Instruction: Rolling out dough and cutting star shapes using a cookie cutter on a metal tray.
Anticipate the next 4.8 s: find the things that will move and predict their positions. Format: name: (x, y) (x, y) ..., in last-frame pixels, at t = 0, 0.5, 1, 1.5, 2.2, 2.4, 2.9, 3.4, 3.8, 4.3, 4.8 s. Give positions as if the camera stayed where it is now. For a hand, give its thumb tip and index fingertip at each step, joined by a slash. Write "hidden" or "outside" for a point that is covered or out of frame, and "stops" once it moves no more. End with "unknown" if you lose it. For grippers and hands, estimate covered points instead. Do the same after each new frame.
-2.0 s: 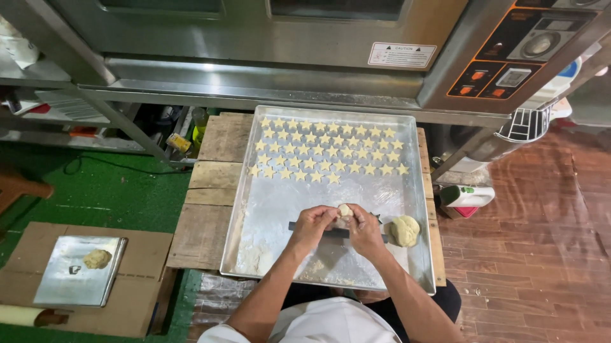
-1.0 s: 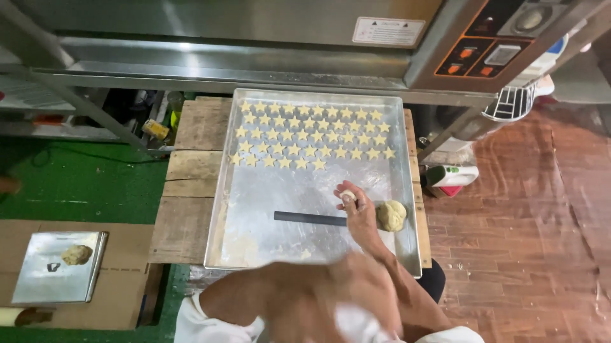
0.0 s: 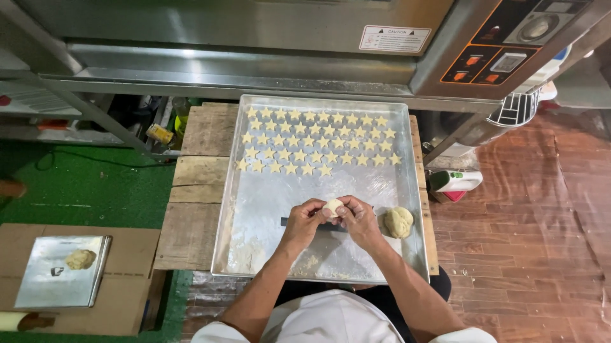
small piece of pale dough: (333, 207) (334, 205) (339, 208) (330, 221) (328, 209) (332, 208) (330, 215) (332, 213) (329, 203) (316, 216) hidden
left hand: (334, 208)/(335, 208) (334, 210)/(332, 201) (330, 202)/(330, 201) (329, 214)/(335, 217) (328, 209)/(327, 212) (331, 213)/(328, 212) (329, 204)/(334, 216) (327, 215)/(329, 214) (333, 208)/(327, 195) (312, 202)/(319, 208) (380, 235)/(390, 223)
right hand: (338, 205)/(331, 204) (333, 213)/(331, 198) (337, 212)/(340, 201) (330, 231)/(326, 204) (336, 207)/(331, 203) (333, 214)/(330, 205) (328, 224)/(335, 201) (333, 216)/(333, 213) (335, 211)/(333, 201) (377, 235)/(373, 227) (393, 236)/(403, 223)

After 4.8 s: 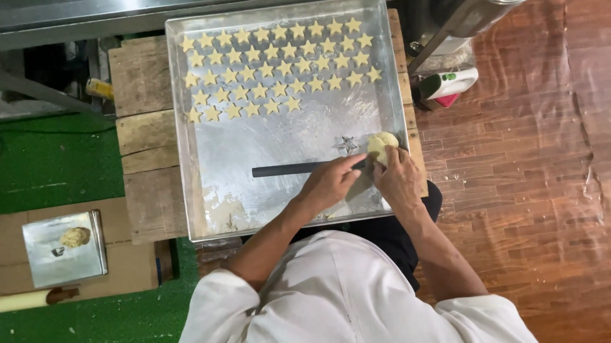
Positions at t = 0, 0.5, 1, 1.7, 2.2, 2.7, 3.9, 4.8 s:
small piece of pale dough: hidden hidden hidden hidden hidden (314, 158) (306, 146) (310, 156)
left hand: (360, 170)/(370, 155) (377, 154)/(380, 155) (374, 155)/(375, 161) (373, 155)/(372, 159) (379, 154)/(384, 139) (284, 141)/(312, 117) (287, 139)/(299, 130) (302, 163)/(307, 153)
right hand: (378, 165)/(387, 148) (383, 166)/(386, 156) (381, 177)/(381, 172) (383, 175)/(385, 168) (392, 178)/(392, 156) (313, 167)/(317, 156) (306, 156)/(312, 128) (308, 168)/(308, 147)

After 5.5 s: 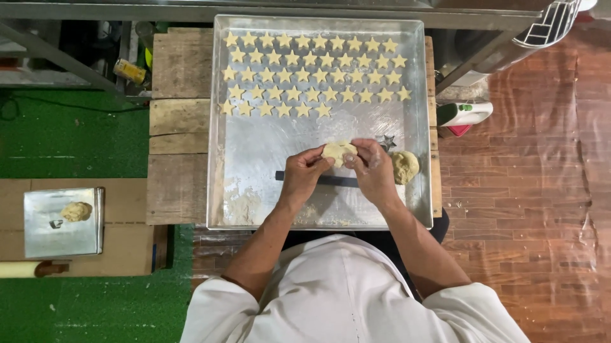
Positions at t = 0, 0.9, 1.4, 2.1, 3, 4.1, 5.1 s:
small piece of pale dough: (339, 152) (337, 154) (330, 160) (347, 156) (344, 168) (338, 160) (339, 167)
left hand: (335, 160)/(330, 146) (334, 151)/(338, 145) (325, 149)/(331, 147) (337, 158)/(338, 158) (328, 156)/(344, 159) (322, 153)/(330, 155) (325, 154)/(333, 171)
right hand: (347, 155)/(353, 140) (337, 162)/(345, 155) (327, 175)/(340, 142) (340, 170)/(349, 150) (339, 187)/(347, 149) (348, 160)/(345, 177) (344, 165)/(343, 155)

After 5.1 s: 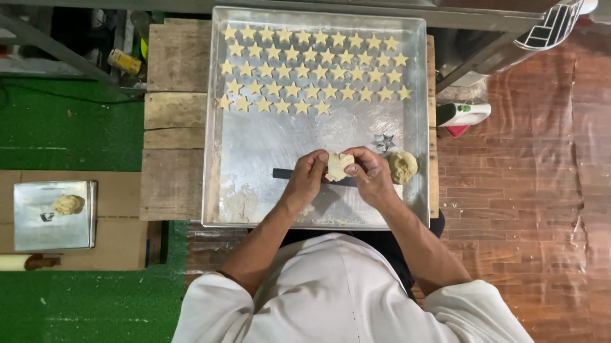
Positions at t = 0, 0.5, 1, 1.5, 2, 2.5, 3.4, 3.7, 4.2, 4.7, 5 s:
small piece of pale dough: (339, 166) (341, 161) (346, 159) (337, 167) (341, 167) (344, 158) (338, 157) (342, 156) (339, 149) (335, 159) (340, 156)
left hand: (325, 153)/(333, 170) (338, 167)/(345, 160) (335, 165)/(338, 155) (330, 153)/(335, 161) (327, 152)/(342, 161) (345, 162)/(336, 150) (337, 168)/(327, 145) (341, 162)/(338, 146) (339, 159)/(332, 137) (326, 148)/(339, 159) (334, 152)/(336, 160)
right hand: (344, 164)/(343, 154) (348, 161)/(347, 154) (349, 162)/(356, 148) (343, 169)/(346, 160) (346, 167)/(345, 159) (352, 157)/(337, 162) (342, 168)/(349, 145) (346, 160)/(348, 146) (349, 152)/(350, 144) (349, 154)/(345, 136) (353, 145)/(343, 152)

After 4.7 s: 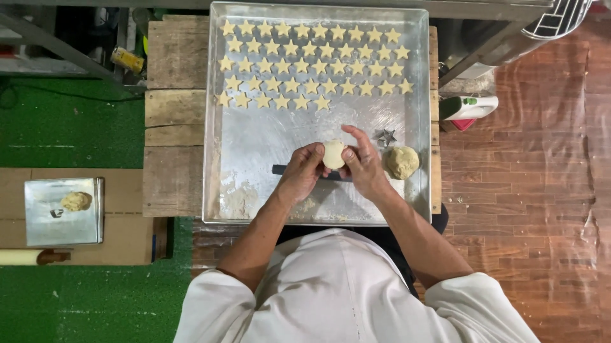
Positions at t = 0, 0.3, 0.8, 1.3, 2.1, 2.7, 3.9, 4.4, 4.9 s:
small piece of pale dough: (333, 154) (338, 151) (335, 153) (332, 165) (335, 158) (338, 157) (341, 157) (338, 168) (337, 159)
left hand: (324, 143)/(338, 154) (332, 147)/(334, 155) (327, 145)/(332, 146) (331, 146)/(335, 166) (327, 147)/(328, 145) (321, 157)/(333, 152) (325, 149)/(336, 154) (329, 147)/(339, 167) (326, 157)/(334, 151)
right hand: (347, 149)/(344, 131) (352, 140)/(342, 147) (330, 163)/(335, 163) (329, 174)/(339, 160) (342, 158)/(346, 140) (348, 156)/(344, 151) (354, 160)/(344, 151) (337, 185)/(338, 146) (334, 175)/(340, 155)

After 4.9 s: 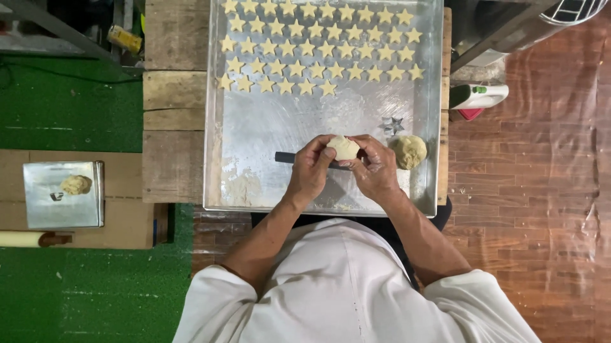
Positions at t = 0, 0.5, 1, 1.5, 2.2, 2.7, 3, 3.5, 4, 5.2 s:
small piece of pale dough: (343, 148) (339, 139) (334, 155) (341, 137) (341, 145) (342, 149) (329, 140) (334, 149) (331, 154) (327, 140)
left hand: (332, 145)/(340, 140) (328, 141)/(329, 124) (339, 135)/(340, 151) (330, 138)/(334, 124) (332, 141)/(335, 134) (337, 151)/(342, 144) (321, 141)/(326, 143) (327, 150)/(325, 124) (324, 138)/(333, 153) (321, 136)/(324, 126)
right hand: (340, 164)/(347, 144) (348, 153)/(347, 129) (335, 164)/(339, 134) (354, 144)/(350, 130) (346, 157)/(351, 131) (352, 145)/(344, 159) (343, 144)/(340, 133) (334, 159)/(340, 157) (331, 170)/(339, 144) (337, 140)/(339, 131)

